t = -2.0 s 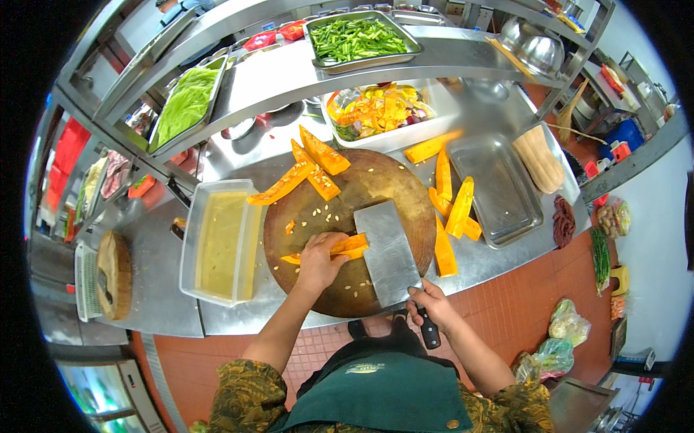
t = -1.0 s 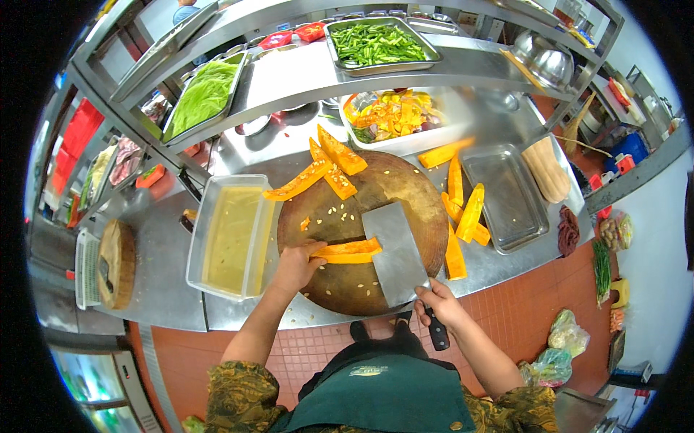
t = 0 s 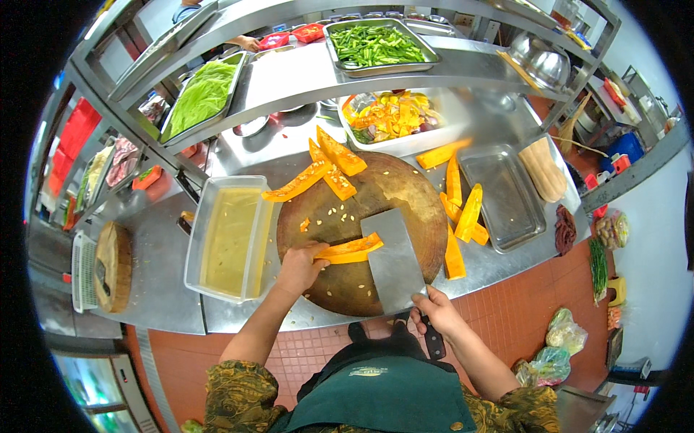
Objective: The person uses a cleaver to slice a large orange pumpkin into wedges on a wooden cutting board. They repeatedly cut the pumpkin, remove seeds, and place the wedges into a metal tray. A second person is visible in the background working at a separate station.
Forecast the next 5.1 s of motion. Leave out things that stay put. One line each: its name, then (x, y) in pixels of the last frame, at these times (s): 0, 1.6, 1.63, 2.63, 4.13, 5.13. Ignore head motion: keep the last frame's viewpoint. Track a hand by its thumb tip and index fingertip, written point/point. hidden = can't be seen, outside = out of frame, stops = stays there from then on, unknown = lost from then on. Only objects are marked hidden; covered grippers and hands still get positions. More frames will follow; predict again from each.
steel cleaver with black handle: (398, 272) (353, 262) (357, 263) (429, 293) (415, 286) (413, 277)
orange pumpkin wedge: (338, 255) (347, 257) (348, 258) (369, 255) stops
left hand: (326, 263)/(325, 247) (348, 257)/(333, 251) (350, 256)/(335, 250) (362, 252)/(357, 246) (364, 252)/(363, 256) (362, 254)/(359, 257)
right hand: (415, 296)/(411, 300) (384, 299)/(387, 284) (386, 298)/(388, 283) (443, 335)/(441, 337) (422, 321)/(419, 320) (422, 311)/(418, 310)

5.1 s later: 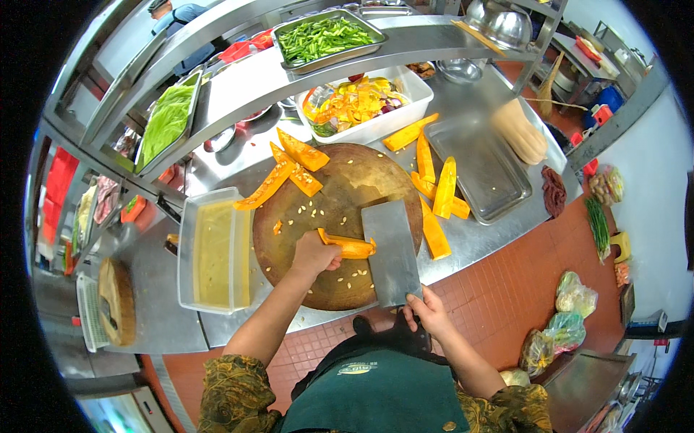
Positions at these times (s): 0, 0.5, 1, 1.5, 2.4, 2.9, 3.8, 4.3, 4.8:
steel cleaver with black handle: (394, 263) (385, 260) (383, 258) (388, 264) (372, 255) (365, 249) (386, 243) (387, 242) (400, 246)
orange pumpkin wedge: (343, 248) (342, 247) (338, 245) (339, 246) (338, 241) (335, 237) stops
thin strip of pumpkin pulp: hidden hidden hidden hidden hidden hidden (317, 227) (284, 196) (334, 119)
left hand: (338, 248)/(337, 251) (340, 248)/(338, 251) (336, 245)/(335, 248) (336, 246)/(335, 248) (335, 243)/(334, 244) (335, 238)/(331, 241) (326, 232)/(327, 228) (287, 199)/(297, 193) (344, 126)/(341, 130)
right hand: (408, 296)/(404, 297) (401, 292)/(397, 293) (400, 290)/(397, 291) (404, 296)/(399, 297) (386, 285)/(382, 286) (375, 281)/(372, 282) (400, 279)/(397, 275) (402, 275)/(400, 272) (416, 280)/(413, 278)

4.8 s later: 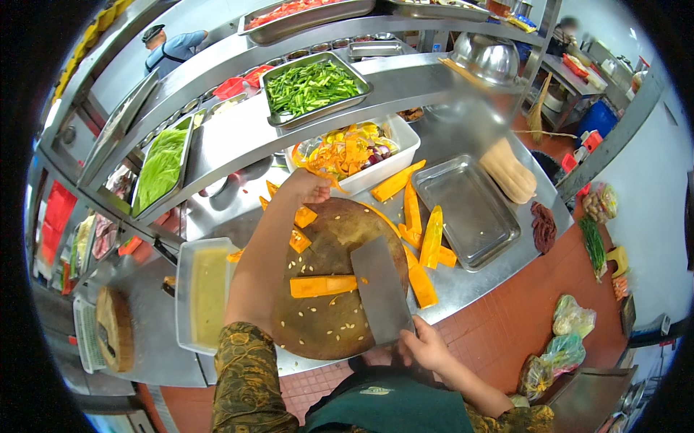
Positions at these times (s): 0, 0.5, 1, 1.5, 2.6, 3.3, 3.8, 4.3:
steel cleaver with black handle: (385, 301) (404, 282) (432, 266) (456, 255) (331, 308) (400, 301) (390, 220) (407, 277)
orange pumpkin wedge: (324, 286) (324, 286) (337, 247) (421, 210) stops
orange pumpkin wedge: (235, 255) (235, 255) (235, 255) (255, 245) (275, 261) (333, 291) (333, 291) (341, 289)
left hand: (330, 180)/(328, 183) (327, 243)/(328, 234) (343, 264)/(335, 228) (288, 219)/(274, 200) (282, 277)/(267, 253) (360, 302)/(352, 269) (384, 236)/(387, 192) (349, 275)/(340, 251)
right hand: (401, 333)/(399, 330) (424, 316)/(419, 310) (448, 298)/(442, 292) (472, 287)/(465, 280) (358, 339)/(359, 326) (416, 329)/(412, 323) (407, 252)/(400, 247) (430, 297)/(423, 299)

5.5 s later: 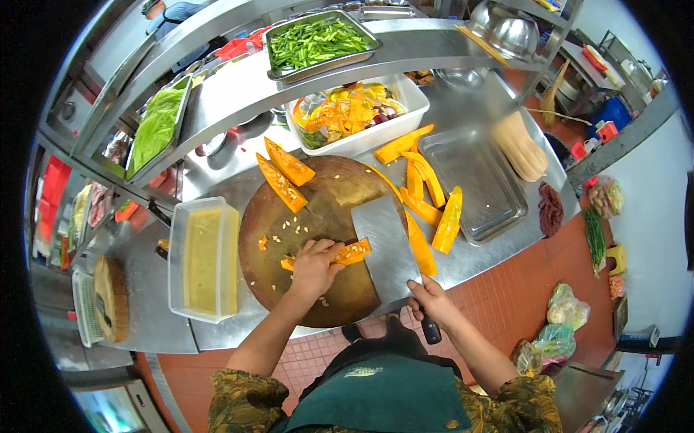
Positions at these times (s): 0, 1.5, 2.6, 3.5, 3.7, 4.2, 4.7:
steel cleaver with black handle: (390, 263) (371, 272) (354, 261) (358, 257) stops
seedy strip of pumpkin pulp: hidden (335, 258) (333, 253) (304, 246) (299, 248) (278, 259) (267, 264)
left hand: (341, 267)/(342, 246) (310, 270)/(308, 256) (312, 272)/(308, 258) (321, 257)/(318, 258) (309, 255)/(310, 251) (278, 261)/(278, 255) (257, 262)/(257, 256)
right hand: (410, 284)/(408, 288) (389, 293)/(388, 298) (375, 283)/(370, 287) (379, 289)/(382, 289) (382, 287)/(385, 287) stops

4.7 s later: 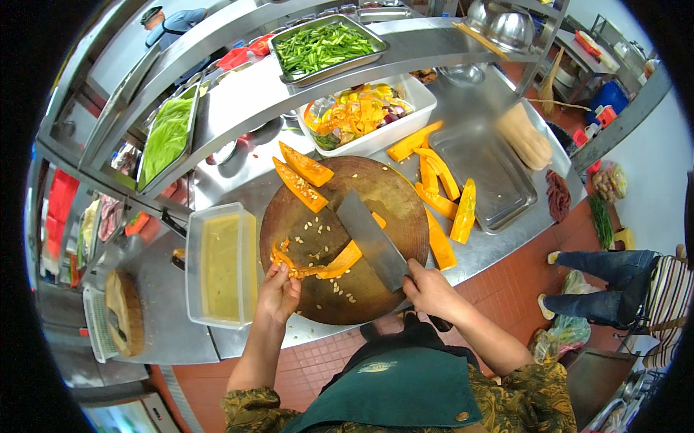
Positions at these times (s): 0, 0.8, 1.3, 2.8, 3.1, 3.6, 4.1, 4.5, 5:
steel cleaver with black handle: (378, 249) (427, 246) (467, 231) (625, 344) hidden hidden (563, 280) (526, 233) (457, 219)
orange pumpkin wedge: (349, 254) (349, 254) hidden hidden hidden hidden (405, 208) (436, 184) (435, 181)
seedy strip of pumpkin pulp: (291, 265) (342, 152) hidden hidden hidden hidden hidden hidden hidden
left hand: (281, 264)/(280, 257) (332, 144)/(332, 144) (400, 143)/(402, 136) (431, 236)/(436, 225) (399, 230)/(403, 219) (390, 228)/(393, 218) (416, 194)/(415, 199) (425, 194)/(414, 179) (291, 169)/(284, 169)
right hand: (404, 279)/(412, 275) (448, 281)/(442, 275) (465, 279)/(460, 268) (599, 366)/(601, 361) unknown

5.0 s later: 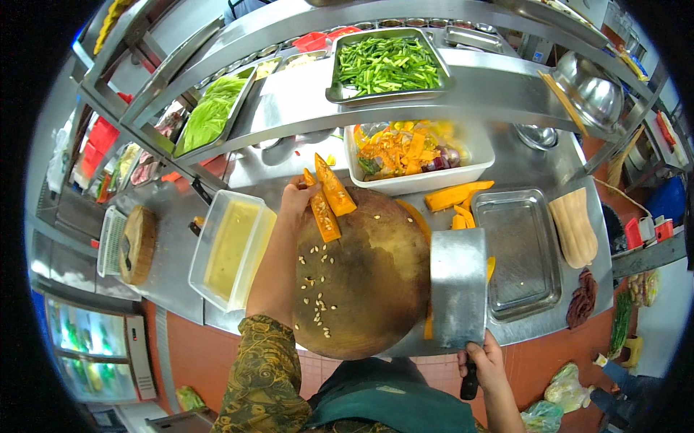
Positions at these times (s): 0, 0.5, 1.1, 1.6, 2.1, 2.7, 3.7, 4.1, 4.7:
steel cleaver with black handle: (460, 299) (427, 317) (423, 318) (415, 315) (408, 310) (405, 316) (377, 294) (344, 292) (410, 296)
orange pumpkin wedge: (321, 208) (359, 286) (363, 289) (358, 288) (355, 287) (354, 290) (350, 288) (354, 280) (351, 288)
left hand: (320, 184)/(315, 180) (335, 279)/(328, 271) (355, 298)/(361, 281) (357, 297)/(363, 282) (356, 297)/(363, 281) (337, 294)/(344, 279) (339, 296)/(342, 280) (356, 301)/(347, 284) (349, 277)/(343, 271)
right hand: (470, 344)/(467, 337) (433, 352)/(432, 344) (430, 352)/(426, 350) (424, 348)/(423, 349) (418, 342)/(416, 344) (414, 346)/(414, 347) (383, 332)/(386, 329) (372, 341)/(376, 324) (406, 343)/(410, 337)

